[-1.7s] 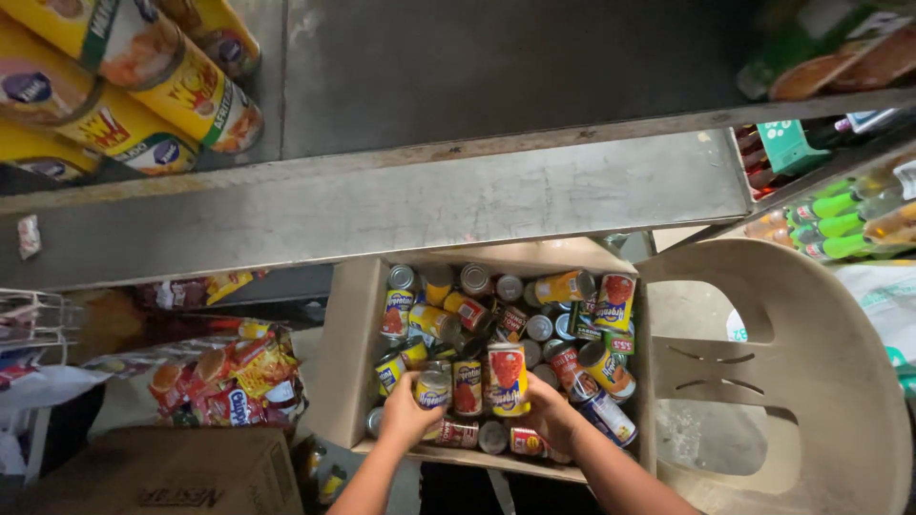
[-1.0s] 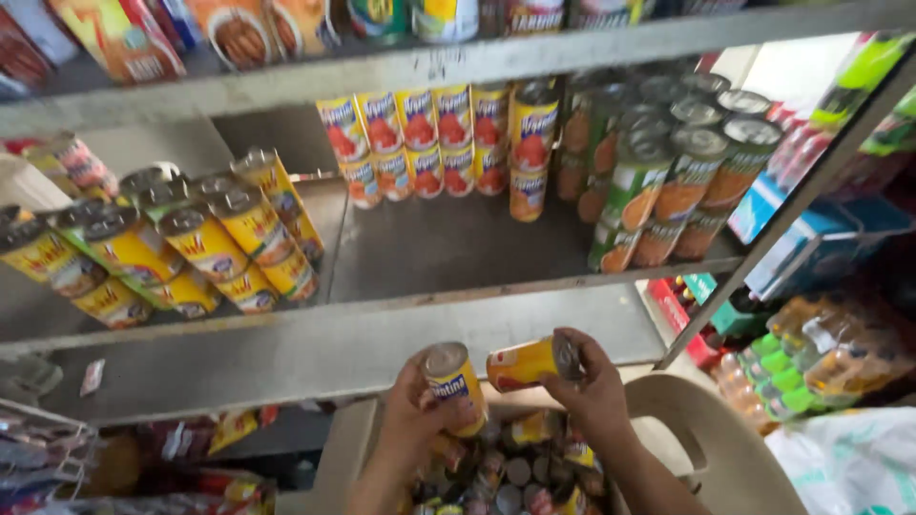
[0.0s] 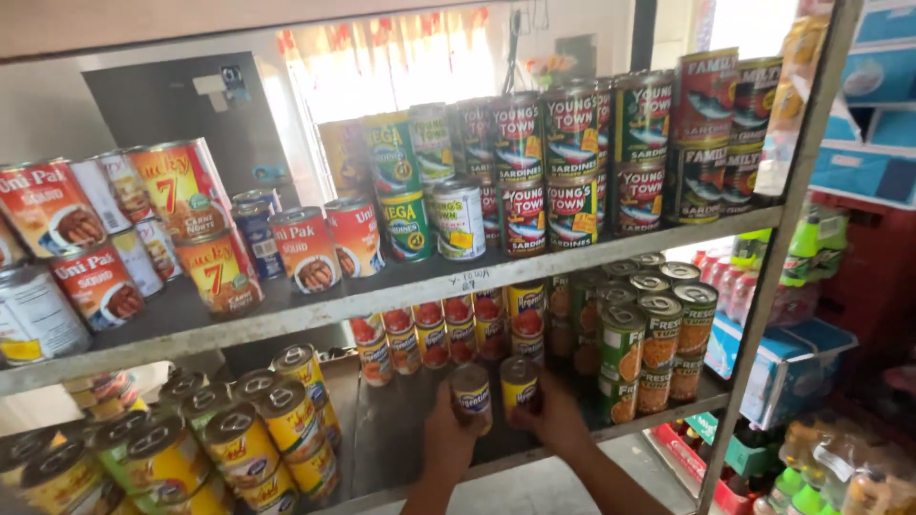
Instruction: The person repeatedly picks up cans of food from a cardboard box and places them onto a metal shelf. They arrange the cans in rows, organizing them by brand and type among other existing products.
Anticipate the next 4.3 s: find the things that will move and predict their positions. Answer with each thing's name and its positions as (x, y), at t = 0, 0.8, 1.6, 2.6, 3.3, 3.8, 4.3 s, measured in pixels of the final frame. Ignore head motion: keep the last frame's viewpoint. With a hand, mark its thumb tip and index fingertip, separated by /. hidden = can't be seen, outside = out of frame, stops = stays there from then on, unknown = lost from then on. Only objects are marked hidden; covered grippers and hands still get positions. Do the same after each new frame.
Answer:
yellow Argentina can: (471, 396) (469, 404) (473, 396) (490, 357) (482, 377) stops
yellow Argentina can: (520, 389) (460, 355) (464, 350) (486, 313) (474, 336) stops
left hand: (485, 415)/(456, 376) (488, 418)/(460, 375) (481, 408)/(465, 369) (480, 357)/(481, 341) (491, 403)/(489, 385) outside outside
right hand: (513, 403)/(529, 365) (456, 386)/(484, 334) (469, 395)/(501, 354) (495, 382)/(513, 347) (510, 407)/(507, 386) outside outside

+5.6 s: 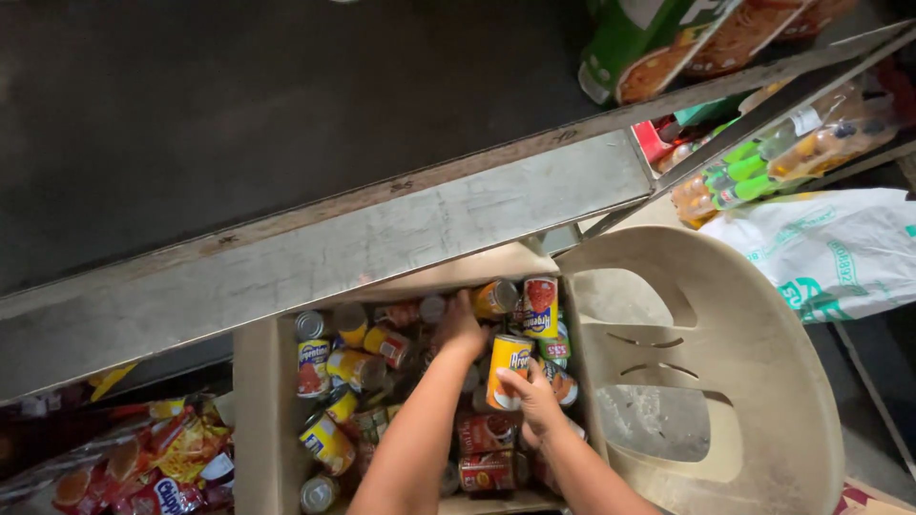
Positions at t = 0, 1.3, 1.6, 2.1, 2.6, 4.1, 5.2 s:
yellow Argentina can: (492, 300) (3, 446) (3, 180) (48, 153) (74, 201) outside outside
orange-yellow Argentina can: (508, 372) hidden outside hidden hidden outside hidden
left hand: (486, 326)/(466, 289) (119, 353)/(62, 294) (97, 119)/outside (168, 191)/(3, 85) (161, 215)/(46, 111) (144, 7)/outside (147, 253)/(122, 249)
right hand: (500, 370)/(507, 355) (213, 475)/(257, 328) (190, 244)/(263, 82) (29, 57)/outside outside (109, 36)/outside (340, 224)/(330, 188)

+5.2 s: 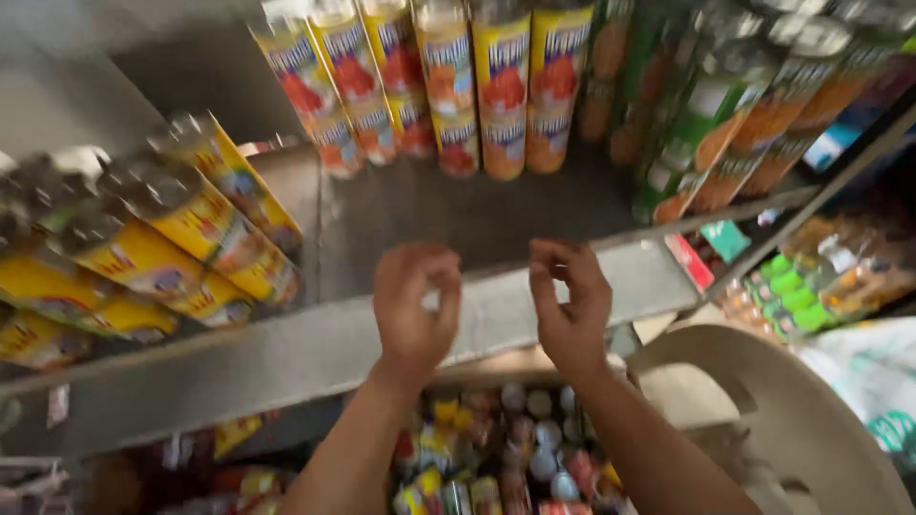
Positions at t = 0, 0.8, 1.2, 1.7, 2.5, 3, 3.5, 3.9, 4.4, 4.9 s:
yellow Argentina can: hidden (409, 434) (409, 434) (409, 434) (411, 430) (445, 451) (444, 313) (390, 230) (389, 235) (388, 239)
orange-yellow Argentina can: hidden (453, 391) (451, 396) (473, 455) (502, 449) (486, 404) (514, 261) (495, 206) (432, 149) (378, 168)
left hand: (451, 269)/(450, 262) (459, 418)/(455, 407) (461, 426)/(450, 401) (452, 461)/(444, 451) (422, 439)/(401, 439) (441, 472)/(459, 422) (471, 345)/(432, 276) (425, 255)/(366, 219) (416, 263)/(379, 231) (416, 259)/(375, 219)
right hand: (535, 264)/(534, 245) (537, 458)/(537, 446) (520, 463)/(520, 445) (473, 492)/(472, 451) (494, 478)/(502, 467) (480, 426)/(476, 405) (509, 300)/(516, 267) (473, 247)/(513, 194) (405, 198)/(433, 146) (350, 222)/(392, 144)

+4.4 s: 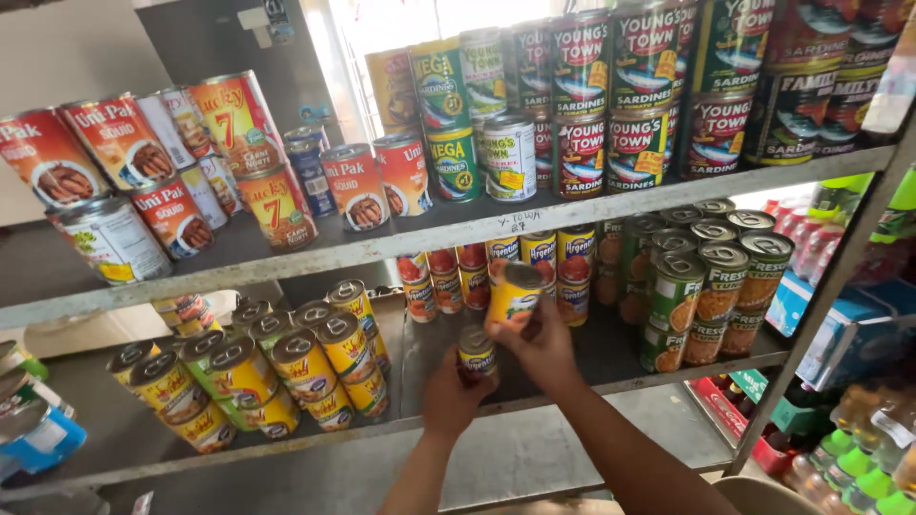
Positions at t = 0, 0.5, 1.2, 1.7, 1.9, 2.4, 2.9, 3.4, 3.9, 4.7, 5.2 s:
yellow Argentina can: (477, 358) (478, 360) (481, 361) (483, 339) (482, 325) (479, 309) stops
orange-yellow Argentina can: (514, 299) (476, 310) (478, 313) (477, 291) (476, 282) (473, 264) stops
yellow Argentina can: outside outside outside outside outside outside outside outside outside (668, 513) outside
left hand: (496, 380)/(470, 354) (498, 376)/(469, 345) (496, 383)/(471, 345) (485, 354)/(469, 328) (485, 340)/(466, 317) (485, 327)/(462, 305) (483, 320)/(461, 313) (483, 317)/(466, 305) (535, 495)/(530, 486) outside outside
right hand: (497, 330)/(516, 298) (460, 344)/(490, 295) (464, 350)/(486, 306) (485, 355)/(497, 322) (485, 347)/(497, 320) (485, 355)/(490, 320) (487, 368)/(491, 320) (493, 360)/(493, 326) (575, 502)/(567, 492) outside/(681, 496) outside/(683, 499)

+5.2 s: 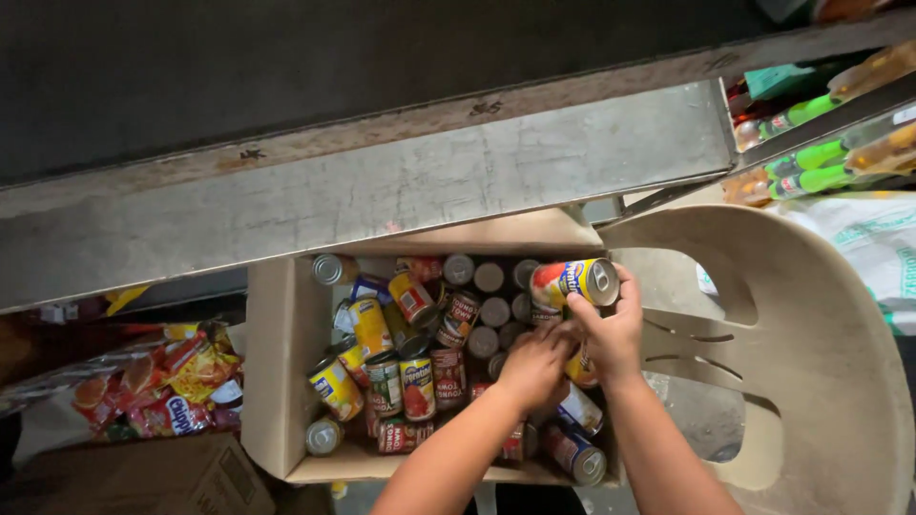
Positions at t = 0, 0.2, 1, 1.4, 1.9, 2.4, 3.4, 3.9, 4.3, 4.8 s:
orange-yellow Argentina can: (580, 366) (588, 370) (317, 451) outside outside outside outside outside outside outside
yellow Argentina can: (574, 283) (584, 286) (437, 422) (21, 253) (216, 64) outside outside outside outside outside
left hand: (563, 367)/(579, 332) (572, 376)/(590, 341) (287, 404)/(310, 323) unknown
right hand: (574, 293)/(605, 263) (598, 294)/(598, 264) (461, 368)/(413, 352) (49, 229)/outside (218, 76)/outside (73, 4)/outside outside outside (14, 47)/outside (124, 81)/outside

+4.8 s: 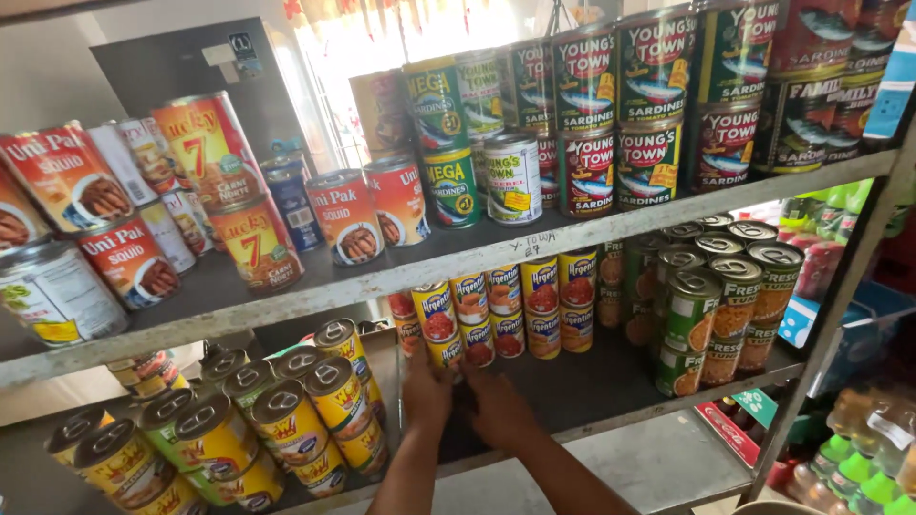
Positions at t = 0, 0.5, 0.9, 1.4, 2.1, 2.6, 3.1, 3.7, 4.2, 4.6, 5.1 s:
yellow Argentina can: hidden hidden hidden hidden outside outside outside outside (436, 397) (438, 400) (441, 409)
yellow Argentina can: hidden hidden hidden outside outside outside outside outside (517, 389) (511, 380) (430, 350)
left hand: (455, 362)/(426, 340) (453, 355)/(424, 330) (459, 382)/(450, 355) outside outside outside outside outside (467, 397)/(430, 374) (455, 417)/(415, 381) (460, 425)/(436, 398)
right hand: (468, 410)/(463, 356) (469, 419)/(468, 354) (482, 406)/(477, 376) outside outside outside outside outside/(555, 493) (511, 397)/(519, 339) (503, 411)/(524, 348) (432, 382)/(439, 349)

